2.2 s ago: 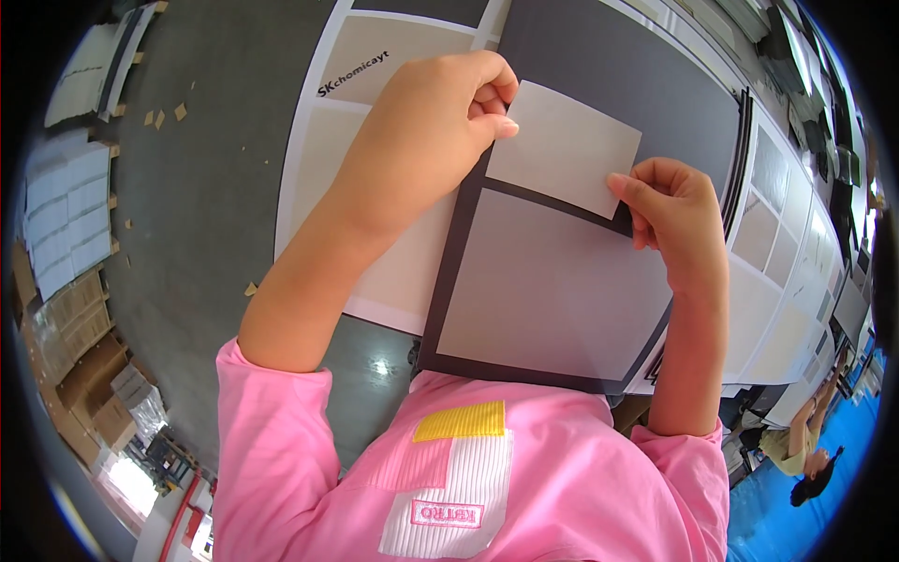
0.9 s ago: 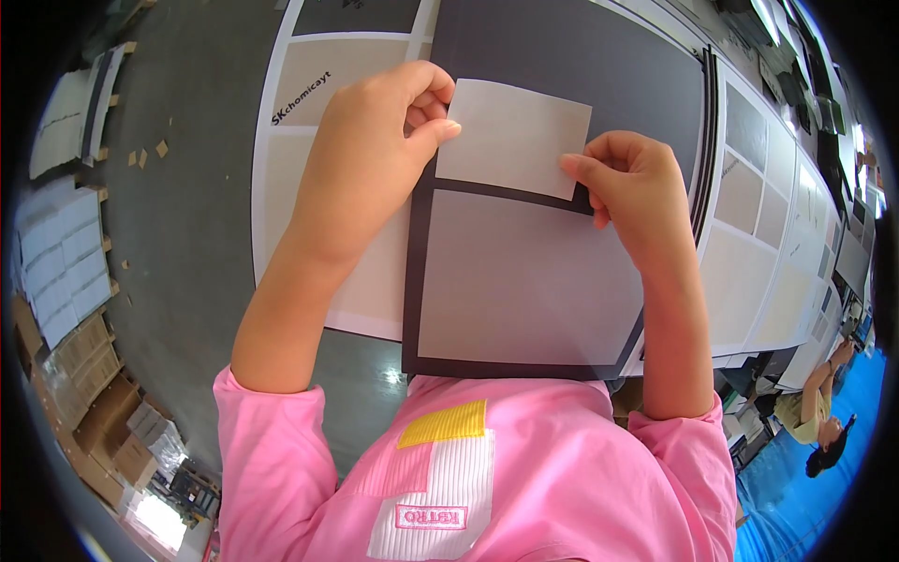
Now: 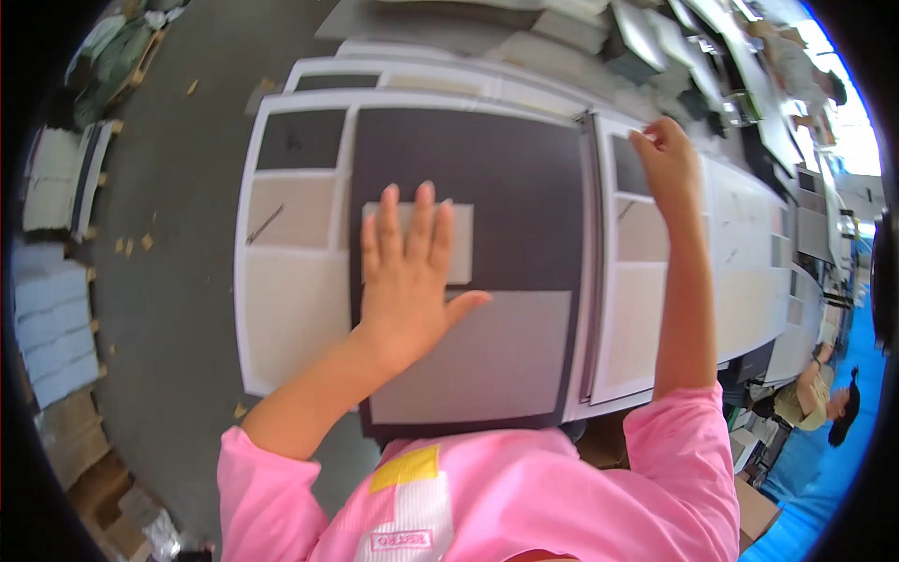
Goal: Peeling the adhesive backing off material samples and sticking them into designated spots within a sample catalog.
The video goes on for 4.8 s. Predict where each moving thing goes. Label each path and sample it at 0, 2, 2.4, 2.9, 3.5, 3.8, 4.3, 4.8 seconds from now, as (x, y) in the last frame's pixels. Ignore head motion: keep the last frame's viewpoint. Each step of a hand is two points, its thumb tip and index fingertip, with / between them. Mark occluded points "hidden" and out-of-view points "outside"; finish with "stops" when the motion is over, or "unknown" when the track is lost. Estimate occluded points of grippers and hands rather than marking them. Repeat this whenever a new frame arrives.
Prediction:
dark charcoal sample: hidden (546, 385) (544, 387) (516, 357) (511, 357) (513, 357) (523, 365) (549, 385)
left hand: (477, 292)/(444, 201) (567, 393)/(560, 277) (565, 396)/(559, 276) (534, 373)/(528, 260) (524, 371)/(526, 262) (521, 370)/(525, 263) (526, 376)/(535, 266) (524, 333)/(553, 306)
right hand: (637, 134)/(654, 134) (555, 339)/(552, 351) (557, 343)/(552, 353) (550, 341)/(539, 335) (546, 344)/(537, 335) (542, 348)/(538, 342) (547, 357)/(544, 362) (576, 346)/(573, 359)

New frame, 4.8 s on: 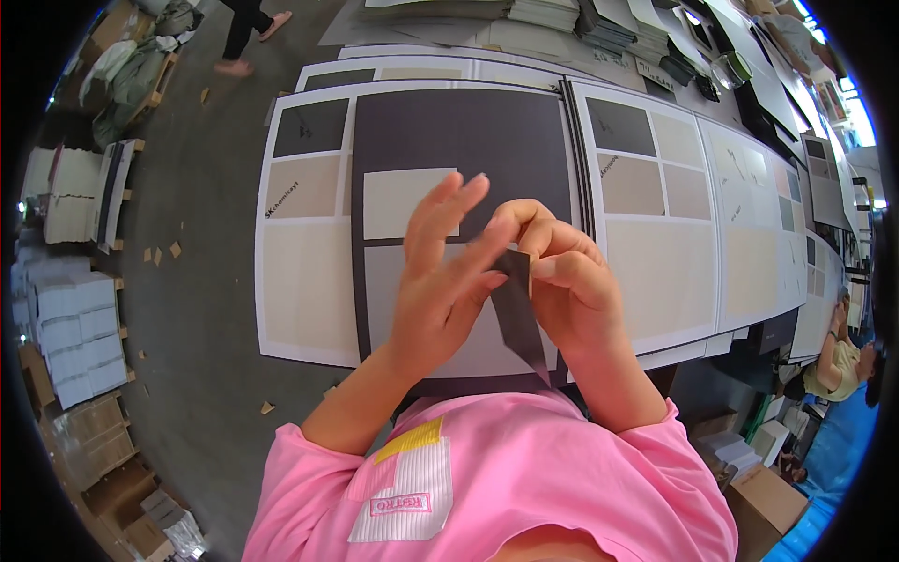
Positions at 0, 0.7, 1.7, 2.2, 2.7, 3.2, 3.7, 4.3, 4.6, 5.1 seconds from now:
dark charcoal sample: (518, 312) (479, 204) (410, 135) stops
tan backing paper: (531, 275) (603, 198) (507, 163) (508, 164) (507, 165) (507, 167) (505, 167) (498, 169) (497, 171) (485, 178)
left hand: (496, 268)/(510, 230) (408, 204)/(395, 195) (373, 136)/(367, 117) stops
right hand: (540, 269)/(535, 279) (672, 163)/(646, 184) (459, 135)/(475, 143) (460, 129)/(474, 142) (461, 129)/(474, 143) (460, 132)/(474, 145) (462, 132)/(473, 145) (456, 135)/(470, 146) (456, 137)/(471, 147) (463, 135)/(487, 146)

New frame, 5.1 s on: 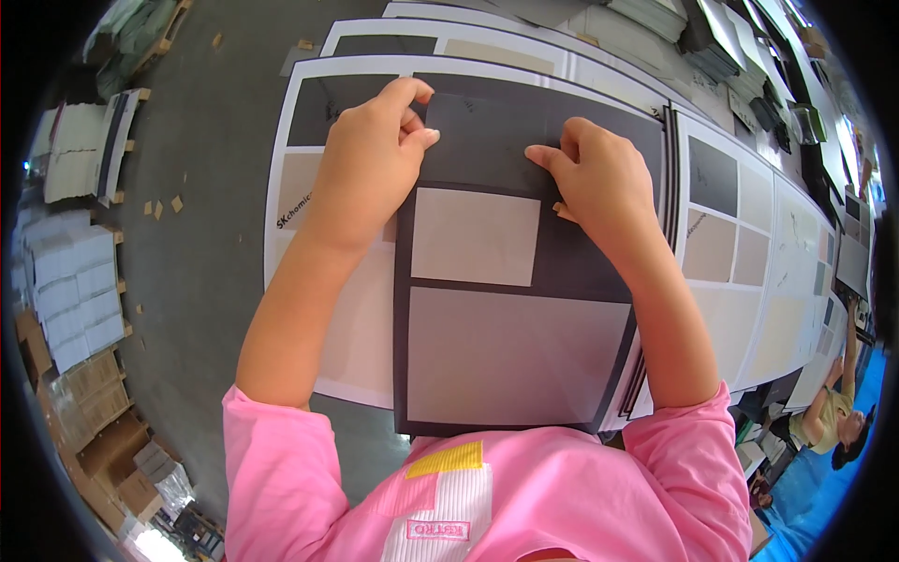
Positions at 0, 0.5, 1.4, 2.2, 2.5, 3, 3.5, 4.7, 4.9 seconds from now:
taupe rectangular sample: hidden hidden hidden (732, 75) (792, 87) (629, 348) (616, 397) stops
left hand: (428, 134)/(424, 105) (413, 104)/(361, 60) (475, 138)/(440, 77) (503, 157)/(471, 91) (506, 155)/(479, 91) (633, 400)/(645, 278) (618, 413)/(658, 340) (595, 400)/(655, 337) (590, 394)/(651, 337)
right hand: (545, 151)/(572, 172) (551, 166)/(570, 122) (744, 425)/(744, 429) (746, 73)/(742, 71) (805, 94)/(801, 87) (658, 350)/(676, 322) (626, 390)/(622, 388) (640, 405)/(636, 400) (634, 409)/(631, 404)

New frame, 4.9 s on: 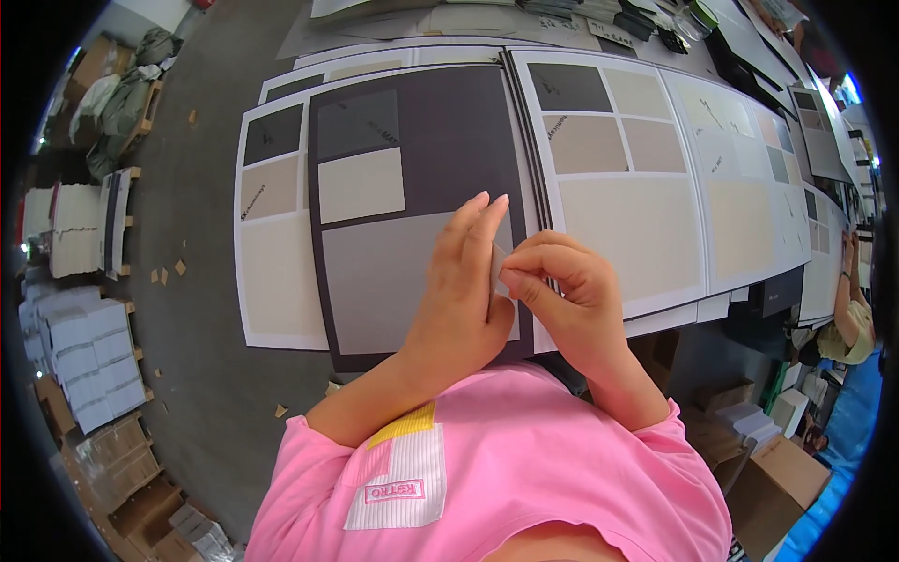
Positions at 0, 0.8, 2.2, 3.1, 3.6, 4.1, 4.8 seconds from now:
taupe rectangular sample: (499, 278) (597, 252) (460, 173) stops
tan backing paper: hidden (563, 187) (568, 227) (568, 227) (562, 230) (559, 234) hidden
left hand: (486, 292)/(499, 205) (492, 262)/(497, 241) (416, 175)/(408, 170) (418, 183)/(410, 176) (417, 183)/(409, 174) (417, 184)/(408, 176) (517, 215)/(477, 142)
right hand: (512, 279)/(503, 273) (650, 217)/(642, 232) (505, 173)/(522, 175) (510, 172)/(521, 174) (509, 175)/(519, 177) (505, 176)/(518, 176) (750, 227)/(749, 243)

